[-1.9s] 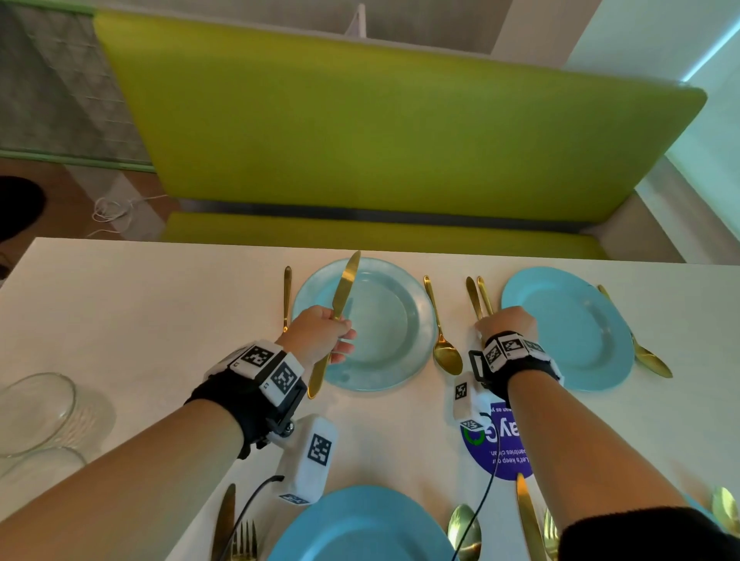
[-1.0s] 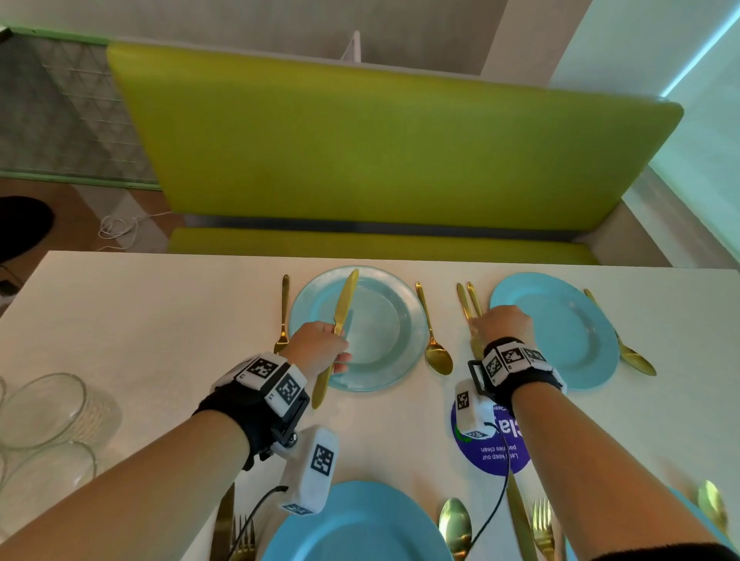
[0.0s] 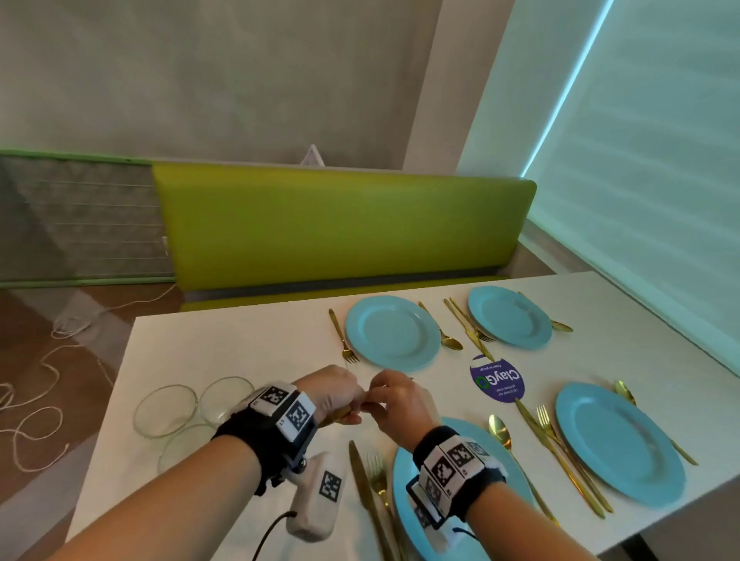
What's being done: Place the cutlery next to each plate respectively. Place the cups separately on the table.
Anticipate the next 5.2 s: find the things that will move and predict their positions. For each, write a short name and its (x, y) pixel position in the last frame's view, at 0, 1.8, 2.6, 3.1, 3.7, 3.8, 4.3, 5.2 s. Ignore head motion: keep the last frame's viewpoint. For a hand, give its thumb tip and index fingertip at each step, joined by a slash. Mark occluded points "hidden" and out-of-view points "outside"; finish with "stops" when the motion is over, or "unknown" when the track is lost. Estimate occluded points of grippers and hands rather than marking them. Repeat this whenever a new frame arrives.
gold knife: (350, 411) (328, 333) (328, 336) (333, 347) stops
clear drinking glass: (185, 450) (185, 450) (185, 450) (185, 450) (185, 450) (185, 450) (193, 463) (264, 440)
clear drinking glass: (255, 443) (255, 443) (255, 443) (255, 443) (255, 443) (255, 443) (260, 446) (348, 426)
left hand: (358, 407)/(366, 391) (256, 306)/(258, 306) (259, 309)/(262, 311) (317, 358)/(322, 361) outside (195, 545)/(151, 538) (219, 488)/(168, 458) (284, 470)/(254, 418)
right hand: (358, 436)/(356, 424) (333, 327)/(339, 329) (336, 330)/(338, 335) (353, 397)/(355, 407) (293, 509)/(316, 472) (274, 516)/(307, 462) (236, 488)/(290, 427) (319, 459)/(361, 418)

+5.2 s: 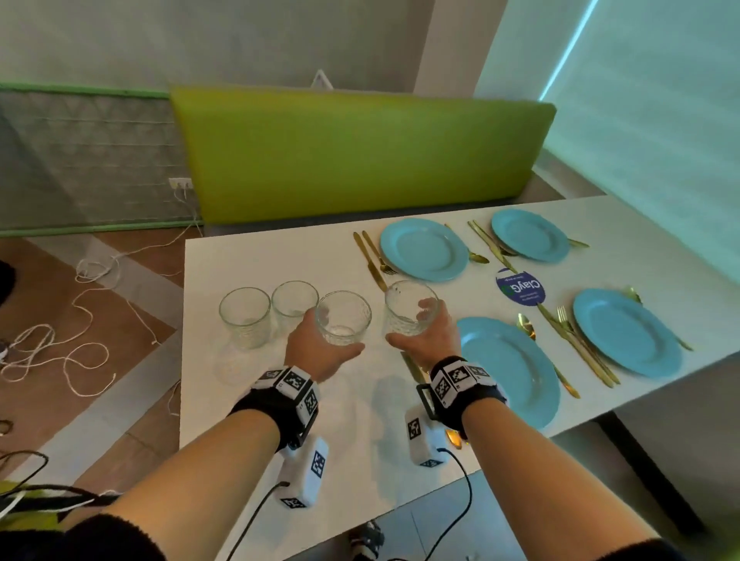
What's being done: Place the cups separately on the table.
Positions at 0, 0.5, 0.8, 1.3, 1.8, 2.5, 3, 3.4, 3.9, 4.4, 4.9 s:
clear drinking glass: (342, 320) (481, 239) (521, 237) (544, 241) (548, 258) (549, 269) (556, 272) stops
clear drinking glass: (409, 310) (588, 270) (632, 263) (617, 256) (612, 264) stops
left hand: (361, 343)/(326, 309) (500, 262)/(465, 232) (540, 255)/(507, 227) (565, 255)/(532, 234) (565, 270)/(539, 251) (564, 282)/(538, 262) (569, 286)/(529, 255) (539, 273)/(512, 256) (396, 283)/(381, 263) (277, 323)/(199, 283) (268, 334)/(227, 301)
right hand: (386, 337)/(417, 307) (559, 276)/(593, 273) (609, 265)/(643, 274) (597, 257)/(628, 267) (594, 264)/(621, 270) (595, 273)/(638, 270) (612, 284)/(654, 280) (591, 281)/(609, 277) (403, 307)/(415, 293) (296, 331)/(325, 283) (283, 330)/(312, 291)

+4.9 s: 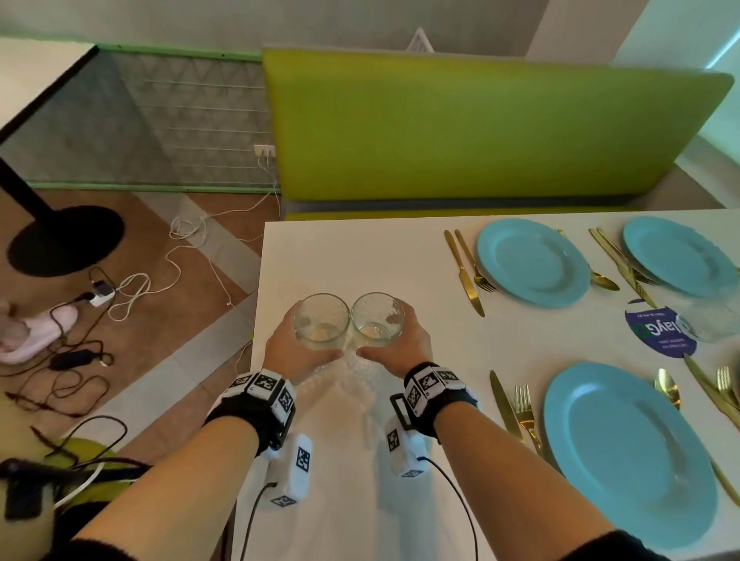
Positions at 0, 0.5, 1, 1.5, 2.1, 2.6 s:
clear drinking glass: (321, 325) (380, 311) (537, 301) (555, 314) (554, 314) (549, 330)
clear drinking glass: (377, 323) (459, 316) (641, 318) (646, 324) stops
left hand: (342, 352)/(302, 303) (397, 341)/(367, 298) (551, 335)/(521, 285) (566, 343)/(540, 297) (568, 343)/(538, 296) (562, 359)/(534, 309)
right hand: (359, 349)/(394, 303) (436, 339)/(467, 311) (614, 328)/(654, 316) (619, 328)/(662, 328) (618, 336)/(663, 332) (630, 346)/(686, 323)

